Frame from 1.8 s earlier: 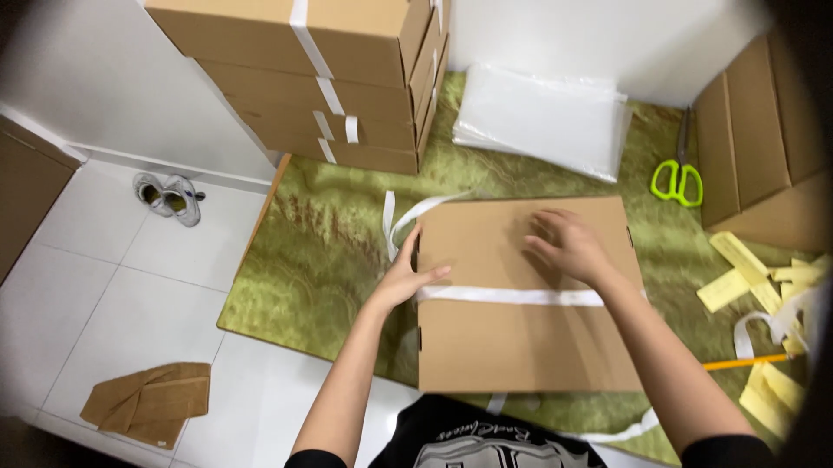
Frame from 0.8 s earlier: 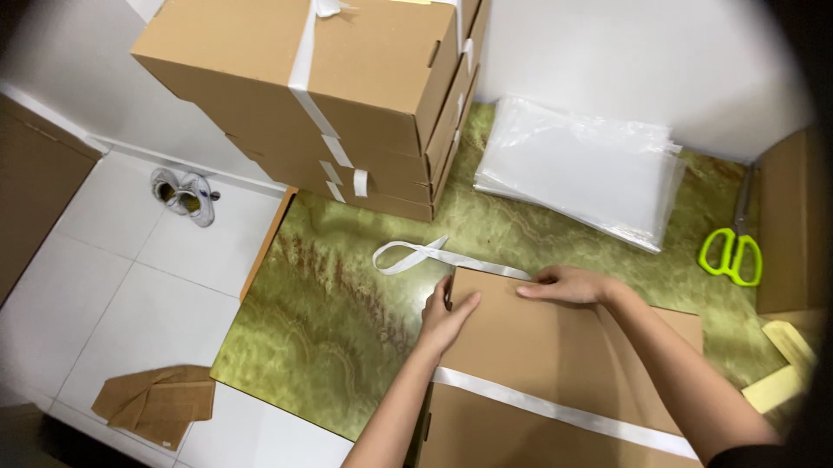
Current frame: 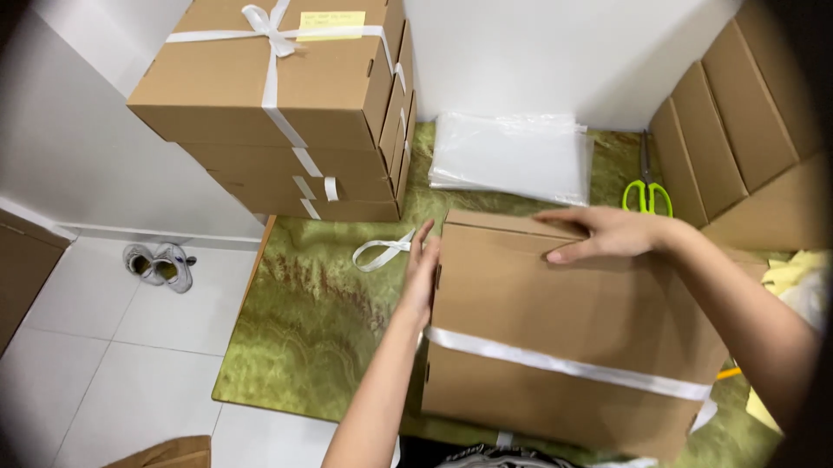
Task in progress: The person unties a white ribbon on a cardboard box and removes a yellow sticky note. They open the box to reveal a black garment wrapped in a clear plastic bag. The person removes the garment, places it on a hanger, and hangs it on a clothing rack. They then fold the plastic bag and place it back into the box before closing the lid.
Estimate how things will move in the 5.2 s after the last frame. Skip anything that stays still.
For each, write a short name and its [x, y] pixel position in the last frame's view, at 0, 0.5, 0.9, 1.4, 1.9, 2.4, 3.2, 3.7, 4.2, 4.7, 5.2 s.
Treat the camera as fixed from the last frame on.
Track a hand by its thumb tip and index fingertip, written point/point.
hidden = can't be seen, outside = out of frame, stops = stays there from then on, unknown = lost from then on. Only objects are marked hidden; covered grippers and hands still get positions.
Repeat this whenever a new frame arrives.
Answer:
brown cardboard box: [573, 331] [596, 284] [606, 236] [615, 380] outside outside stops
white ribbon: [560, 364] [560, 364] [504, 365] [473, 393] outside outside outside outside hidden outside hidden
left hand: [433, 235]/[427, 221] [414, 288]/[413, 281] [504, 374]/[500, 323] [463, 397]/[456, 391] outside outside outside outside outside outside outside
right hand: [546, 262]/[537, 217] [602, 241]/[589, 138] [571, 232]/[587, 151] [544, 288]/[544, 233] [544, 396]/[519, 382] outside/[458, 436] outside outside outside outside outside

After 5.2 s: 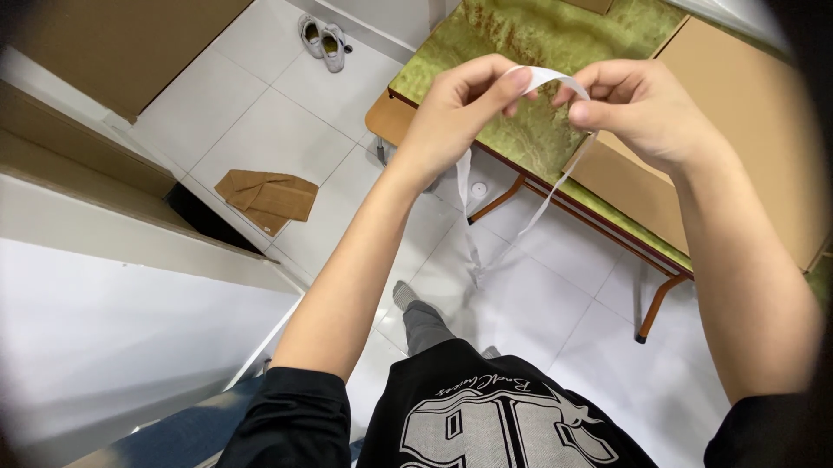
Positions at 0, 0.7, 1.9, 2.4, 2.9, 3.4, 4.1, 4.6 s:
white ribbon: [547, 78] [534, 71] [509, 126] [493, 187] [474, 196] [562, 197] [571, 189] [501, 214]
left hand: [526, 74]/[532, 99] [500, 80]/[505, 105] [478, 119]/[529, 126] [513, 118]/[545, 116] [430, 113]/[446, 103] [493, 169]/[529, 188] [565, 271]/[579, 278] [535, 180]/[556, 183]
right hand: [567, 114]/[560, 104] [581, 86]/[587, 109] [523, 96]/[486, 88] [511, 157]/[463, 194] [522, 266]/[506, 277] [568, 187]/[544, 152] [597, 115]/[592, 84] [516, 219]/[473, 234]

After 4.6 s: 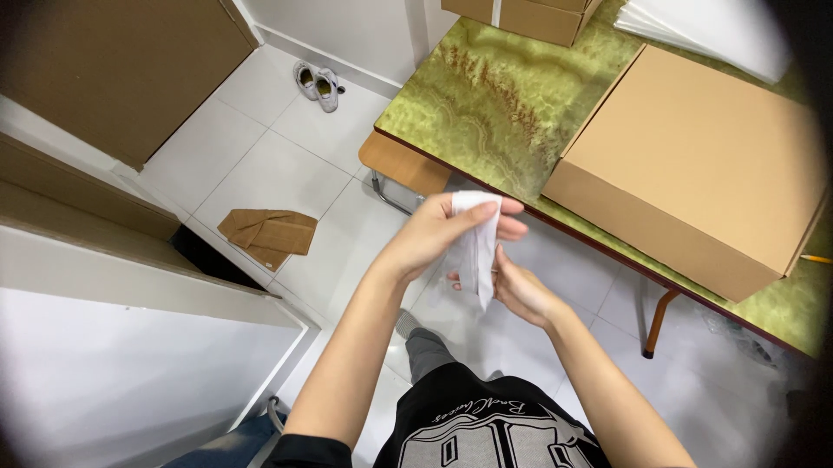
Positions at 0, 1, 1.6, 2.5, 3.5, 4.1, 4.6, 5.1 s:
white ribbon: [478, 241] [502, 220] [492, 223] [527, 219] outside outside outside outside
left hand: [496, 209]/[519, 210] [522, 175]/[557, 145] [478, 153]/[514, 135] [544, 145]/[576, 153] outside outside outside [747, 148]/[742, 154]
right hand: [496, 243]/[458, 260] [542, 232]/[480, 244] [471, 260]/[477, 281] [521, 284]/[525, 301] outside/[826, 277] outside outside outside

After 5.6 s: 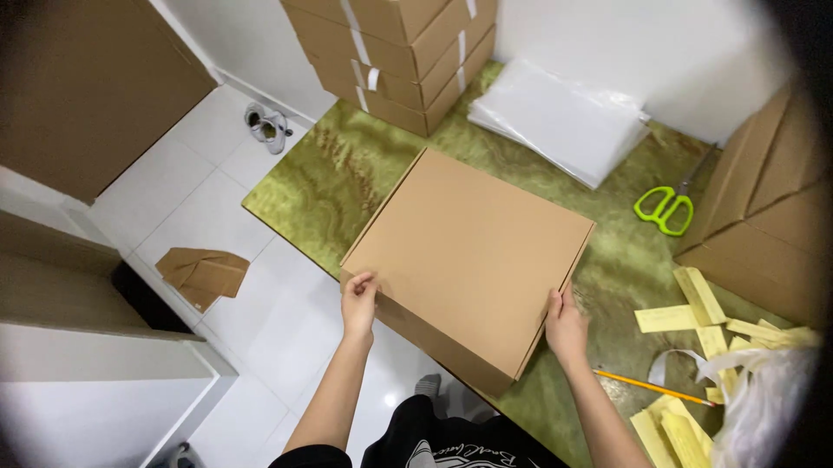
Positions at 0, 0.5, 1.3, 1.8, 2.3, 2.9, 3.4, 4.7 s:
brown cardboard box: [469, 266] [402, 250] [389, 235] [394, 174] [406, 176] stops
clear plastic bag: hidden hidden [355, 213] [355, 213] [355, 213] [355, 213] [362, 215] [304, 216]
left hand: [379, 280]/[371, 276] [331, 294]/[333, 314] [296, 152]/[314, 151] [330, 90]/[346, 84] [345, 272]/[323, 225] [337, 240]/[323, 212] [346, 252]/[329, 236] [281, 215]/[268, 201]
right hand: [553, 289]/[564, 277] [488, 251]/[498, 241] [468, 287]/[484, 280] [476, 268]/[488, 252] [477, 260]/[489, 241] [474, 259]/[473, 240] [472, 275]/[481, 261] [472, 268]/[468, 259]

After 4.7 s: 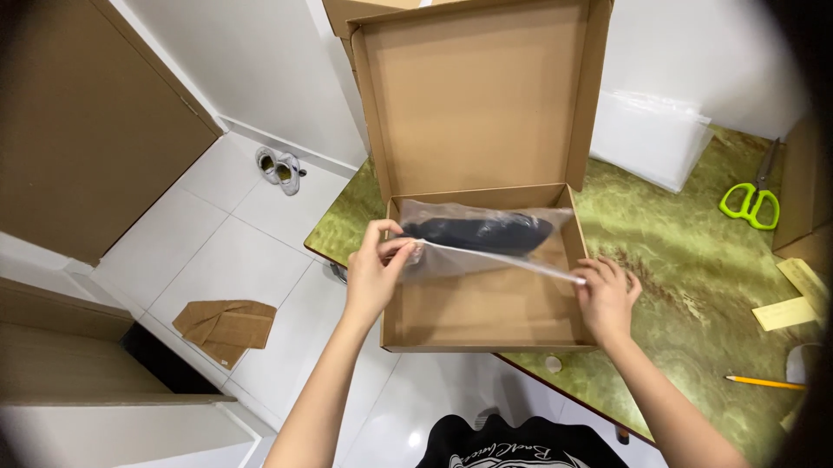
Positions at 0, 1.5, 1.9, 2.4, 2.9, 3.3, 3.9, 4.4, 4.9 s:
clear plastic bag: [484, 241] [482, 275] [493, 299] [516, 342] [525, 338] [526, 340] [568, 388] [580, 404] [519, 337]
black garment: [479, 234] [476, 264] [472, 274] [472, 274] [472, 274] [472, 274] [472, 274] [473, 283] [485, 279]
left hand: [410, 247]/[397, 232] [618, 284]/[597, 285] [506, 325]/[491, 330] [422, 401]/[403, 415] [488, 387]/[513, 367] [508, 393]/[514, 378] [508, 387]/[534, 356] [525, 394]/[575, 353] [427, 307]/[441, 287]
right hand: [577, 284]/[572, 276] [625, 278]/[612, 275] [622, 261]/[615, 259] [648, 266]/[640, 278] [644, 266]/[629, 273] [647, 267]/[632, 274] [557, 401]/[550, 369] [512, 351]/[507, 329] [460, 264]/[498, 291]

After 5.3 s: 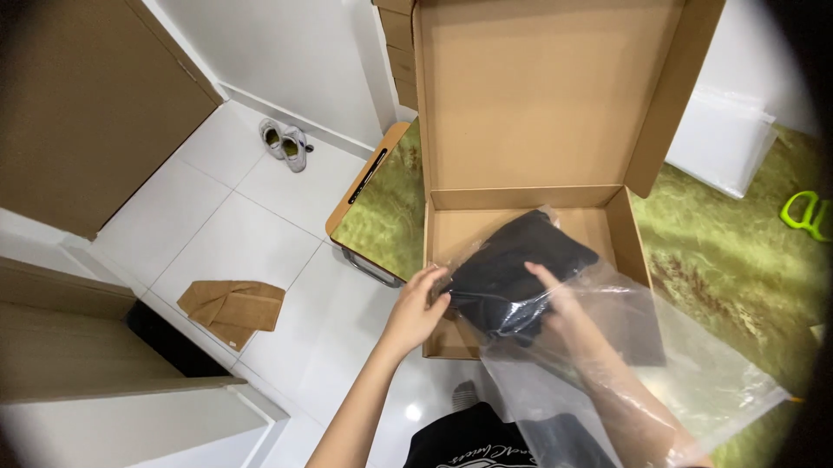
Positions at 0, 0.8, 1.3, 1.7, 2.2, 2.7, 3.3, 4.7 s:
clear plastic bag: [592, 338] [537, 293] [547, 307] [522, 278] [550, 335] [566, 370] stops
black garment: [517, 276] [539, 272] [597, 381] [730, 416] outside outside outside outside
left hand: [448, 296]/[447, 269] [363, 234]/[380, 226] [361, 238]/[374, 224] [356, 256]/[367, 245] [568, 380]/[547, 336] outside outside outside
right hand: [520, 259]/[522, 271] [546, 268]/[551, 266] [616, 400]/[591, 353] [742, 417]/[731, 404] outside outside outside outside

